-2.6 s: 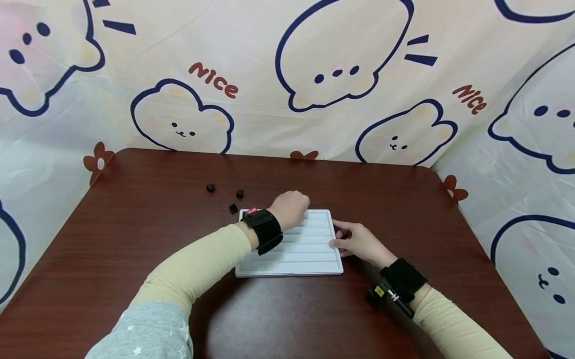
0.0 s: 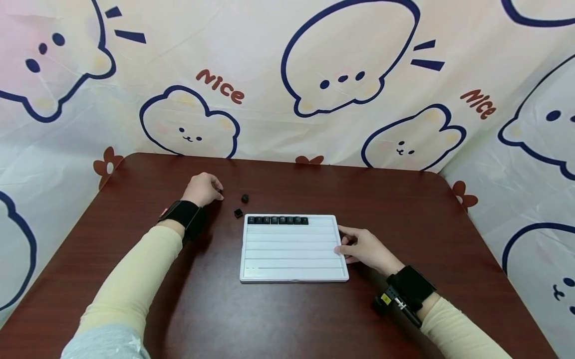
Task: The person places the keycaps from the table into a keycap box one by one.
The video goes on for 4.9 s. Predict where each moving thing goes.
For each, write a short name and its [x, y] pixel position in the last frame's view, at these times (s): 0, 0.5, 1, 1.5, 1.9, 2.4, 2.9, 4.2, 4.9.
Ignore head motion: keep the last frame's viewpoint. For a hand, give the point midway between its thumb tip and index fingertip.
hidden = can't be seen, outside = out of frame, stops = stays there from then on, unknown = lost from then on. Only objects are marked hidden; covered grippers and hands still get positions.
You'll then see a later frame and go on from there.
black keycap: [218, 191] [219, 193] [221, 188] [239, 190] [258, 194] [291, 203] [306, 209] hidden [315, 220]
left hand: [231, 194] [231, 196] [234, 191] [252, 192] [272, 197] [305, 208] [318, 214] [326, 219] [324, 218]

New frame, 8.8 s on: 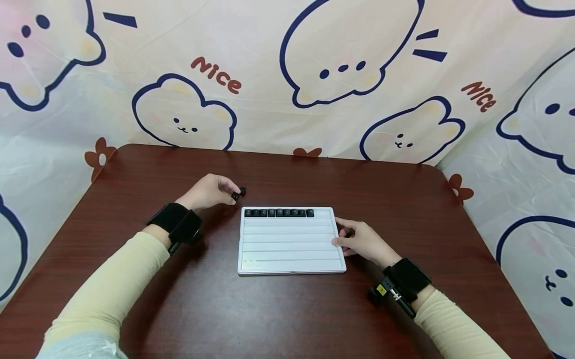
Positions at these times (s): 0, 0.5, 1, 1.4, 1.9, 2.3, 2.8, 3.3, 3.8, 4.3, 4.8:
black keycap: [235, 195] [237, 193] [254, 197] [286, 195] [318, 204] hidden hidden hidden hidden hidden hidden
left hand: [246, 198] [249, 195] [266, 197] [299, 198] [330, 207] [334, 214] [334, 209] stops

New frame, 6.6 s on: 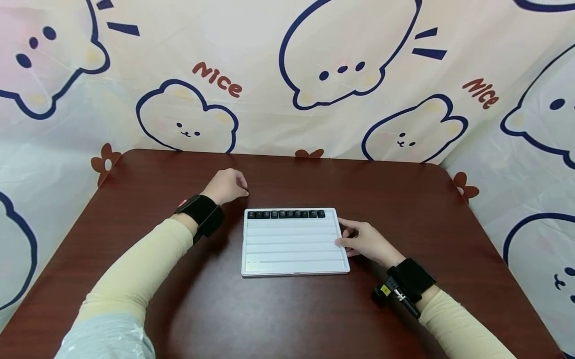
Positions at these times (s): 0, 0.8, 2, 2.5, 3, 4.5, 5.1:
black keycap: hidden [246, 191] [247, 194] [267, 195] [294, 195] hidden hidden
left hand: [256, 192] [256, 195] [258, 196] [278, 196] [306, 199] [340, 212] [341, 213]

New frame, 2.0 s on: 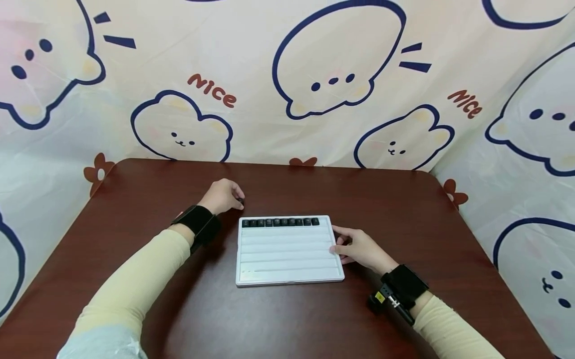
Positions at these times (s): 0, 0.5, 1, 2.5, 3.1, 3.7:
black keycap: [241, 201] [261, 202] [288, 202] hidden hidden hidden
left hand: [252, 203] [272, 203] [299, 205] [333, 218] stops

